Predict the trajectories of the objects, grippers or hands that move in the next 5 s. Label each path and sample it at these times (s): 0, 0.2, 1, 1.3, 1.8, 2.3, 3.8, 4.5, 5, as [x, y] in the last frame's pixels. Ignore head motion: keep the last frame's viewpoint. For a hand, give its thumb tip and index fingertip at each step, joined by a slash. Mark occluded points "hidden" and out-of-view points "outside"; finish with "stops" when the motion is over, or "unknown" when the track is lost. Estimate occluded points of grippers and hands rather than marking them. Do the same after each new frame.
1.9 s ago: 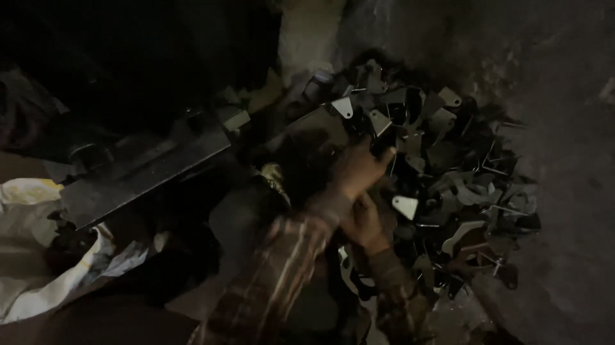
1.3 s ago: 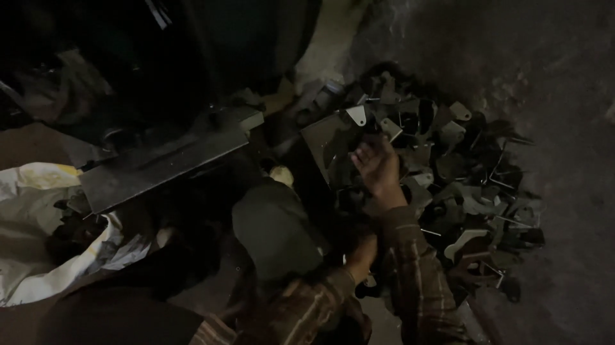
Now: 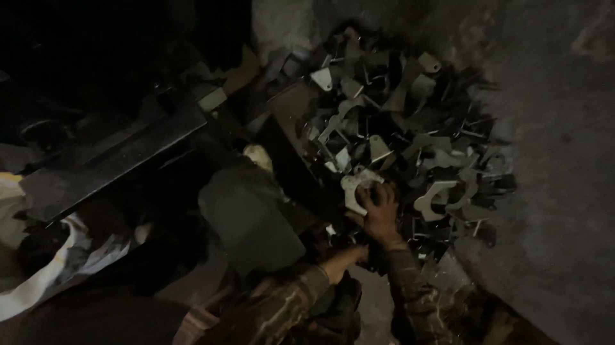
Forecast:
shiny forked metal bracket: [358, 187] [360, 191] [362, 200] [362, 200] [362, 200] [362, 200] hidden hidden hidden
forked metal bracket: hidden hidden hidden hidden hidden hidden [493, 223] [40, 223] [24, 180]
left hand: [360, 249]/[356, 248] [361, 245]/[357, 246] [365, 243]/[361, 252] [369, 246]/[363, 247] [371, 239]/[360, 249] [381, 225]/[381, 224] [373, 230]/[358, 204] [52, 263]/[7, 239] [11, 214]/outside
right hand: [347, 215]/[357, 189] [347, 216]/[360, 190] [376, 282]/[379, 284] [391, 263]/[358, 253] [396, 258]/[379, 248] [378, 257]/[377, 239] [527, 215]/[502, 223] [78, 239]/[88, 224] [62, 197]/[79, 160]

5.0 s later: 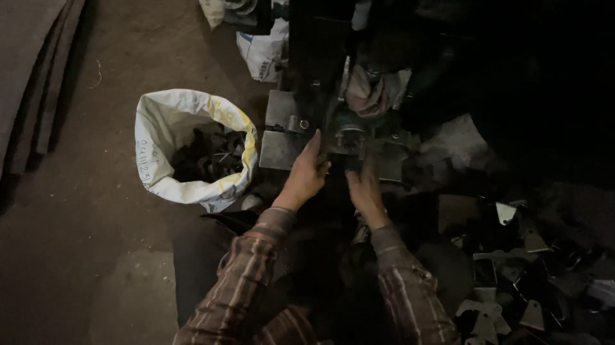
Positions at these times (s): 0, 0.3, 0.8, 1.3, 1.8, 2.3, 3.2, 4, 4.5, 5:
forked metal bracket: [346, 146] [345, 141] [191, 148] hidden hidden hidden hidden hidden hidden hidden
forked metal bracket: hidden hidden hidden hidden [584, 258] [350, 150] [225, 144] [241, 163] stops
forked metal bracket: hidden hidden hidden hidden hidden hidden hidden [403, 204] [342, 134] [329, 140]
left hand: [328, 162]/[318, 128] [329, 155]/[318, 122] [207, 154]/[207, 144] [246, 167]/[245, 152] [370, 232]/[372, 198] [330, 158]/[323, 135] [221, 158]/[209, 147] [384, 209]/[382, 171] [321, 152]/[313, 130] [326, 151]/[317, 125]
right hand: [349, 169]/[367, 152] [351, 163]/[367, 147] [506, 248]/[515, 235] [540, 272]/[553, 268] [581, 274]/[572, 273] [369, 177]/[378, 163] [471, 226]/[477, 213] [420, 201]/[414, 188] [356, 171]/[370, 156] [355, 164]/[364, 155]

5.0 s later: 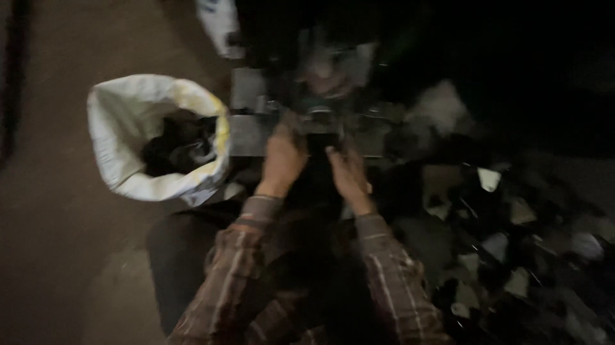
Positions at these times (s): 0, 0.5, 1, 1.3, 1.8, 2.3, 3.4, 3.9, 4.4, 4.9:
forked metal bracket: [303, 125] [165, 138] hidden hidden hidden hidden hidden hidden hidden hidden
forked metal bracket: hidden hidden hidden hidden [481, 281] [361, 184] [271, 137] hidden hidden hidden
forked metal bracket: hidden hidden hidden hidden hidden hidden hidden hidden [520, 273] [341, 151]
left hand: [300, 136]/[289, 109] [183, 140]/[167, 127] [274, 185]/[270, 165] [286, 192]/[282, 170] [279, 199]/[278, 177] [343, 195]/[341, 157] [264, 154]/[264, 145] [220, 159]/[208, 143] [303, 207]/[304, 181] [329, 175]/[319, 147]
right hand: [331, 148]/[341, 138] [496, 235]/[499, 224] [511, 248]/[516, 244] [515, 234]/[527, 228] [491, 288]/[491, 275] [377, 173]/[366, 169] [345, 175]/[351, 156] [510, 276]/[510, 258] [546, 289]/[552, 265] [356, 168]/[368, 155]

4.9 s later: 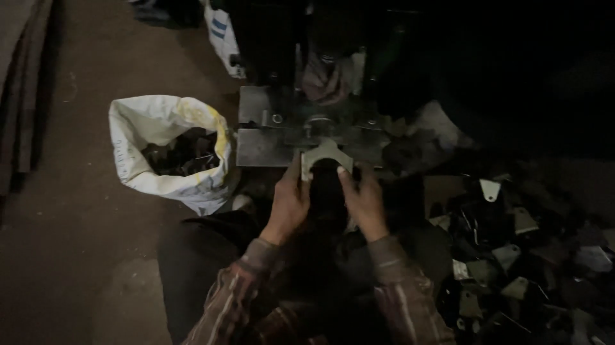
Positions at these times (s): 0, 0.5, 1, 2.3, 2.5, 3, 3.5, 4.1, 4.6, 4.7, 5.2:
forked metal bracket: [327, 154] [310, 126] [164, 137] hidden hidden hidden hidden hidden hidden hidden hidden
forked metal bracket: hidden hidden hidden [549, 275] [605, 257] [318, 148] [310, 128] [157, 144] hidden hidden hidden
forked metal bracket: hidden hidden hidden hidden hidden hidden hidden hidden hidden [491, 236] [321, 138]
left hand: [315, 178]/[306, 151] [294, 141]/[279, 113] [166, 165]/[163, 163] [282, 199]/[284, 179] [285, 205]/[286, 182] [299, 165]/[292, 142] [295, 146]/[279, 116] [161, 159]/[158, 155] [250, 183]/[248, 165] [264, 192]/[264, 173] [301, 166]/[293, 142]
right hand: [342, 171]/[355, 159] [320, 143]/[327, 139] [463, 228]/[467, 208] [536, 287]/[540, 279] [591, 278]/[598, 265] [349, 163]/[351, 157] [326, 144]/[331, 131] [483, 226]/[488, 209] [493, 251]/[496, 243] [518, 239]/[518, 246] [345, 153]/[353, 144]

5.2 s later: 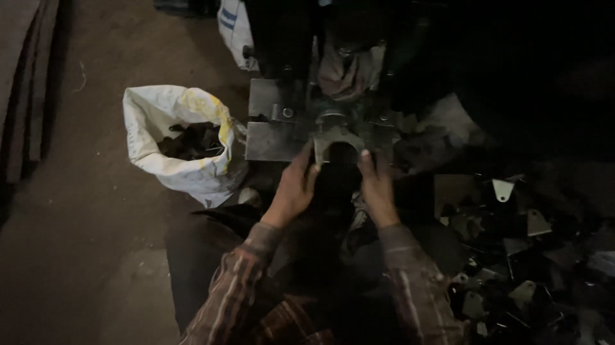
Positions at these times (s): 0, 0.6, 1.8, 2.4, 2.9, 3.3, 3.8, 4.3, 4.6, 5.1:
white woven sack with yellow marking: [184, 144] [184, 144] [184, 144] [184, 144] [184, 144] [184, 144] [183, 147] [165, 140] [181, 143] [186, 142]
forked metal bracket: [338, 138] [295, 137] hidden hidden hidden hidden hidden hidden hidden hidden
forked metal bracket: hidden hidden [532, 201] [323, 129] [295, 134] [161, 110] hidden hidden hidden hidden
left hand: [318, 166]/[310, 141] [291, 150]/[289, 134] [314, 196]/[315, 170] [309, 151]/[295, 127] [284, 156]/[278, 136] [149, 130]/[147, 129] [212, 176]/[195, 166] [207, 189]/[197, 171] [205, 189]/[203, 190] [242, 197]/[246, 180]
right hand: [364, 154]/[370, 144] [336, 157]/[342, 155] [543, 235]/[535, 236] [353, 154]/[347, 150] [343, 170]/[342, 161] [498, 242]/[500, 233] [498, 225]/[500, 216] [492, 248]/[498, 238] [523, 259]/[530, 253] [526, 280]/[533, 285]

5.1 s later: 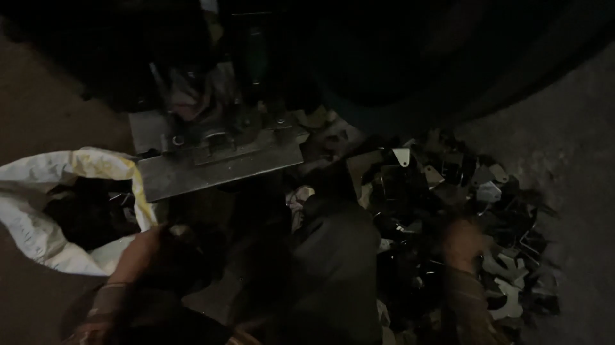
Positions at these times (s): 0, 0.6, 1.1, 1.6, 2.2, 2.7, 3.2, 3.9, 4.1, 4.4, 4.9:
white woven sack with yellow marking: [77, 211] [50, 223] stops
forked metal bracket: [461, 218] [245, 196] [208, 149] [94, 181] hidden hidden hidden hidden hidden hidden hidden
forked metal bracket: hidden hidden hidden hidden [343, 166] [207, 153] [165, 172] hidden hidden hidden hidden
forked metal bracket: hidden hidden hidden hidden hidden hidden hidden [399, 172] [267, 196] [207, 158] [179, 158]
left hand: [172, 243]/[172, 223] [219, 203]/[219, 187] [198, 171]/[172, 146] [100, 206]/[93, 194] [237, 213]/[218, 175] [194, 170]/[175, 148] [166, 185]/[158, 173] [210, 215]/[200, 185] [242, 206]/[229, 171] [194, 173]/[181, 158] [180, 173]/[169, 155]
right hand: [453, 223]/[459, 225] [246, 188]/[247, 182] [226, 168]/[241, 142] [319, 178]/[330, 178] [355, 173]/[354, 167] [227, 177]/[239, 155] [243, 179]/[247, 167] [382, 179]/[382, 177] [275, 195]/[270, 186] [229, 184]/[242, 161] [232, 177]/[243, 156]

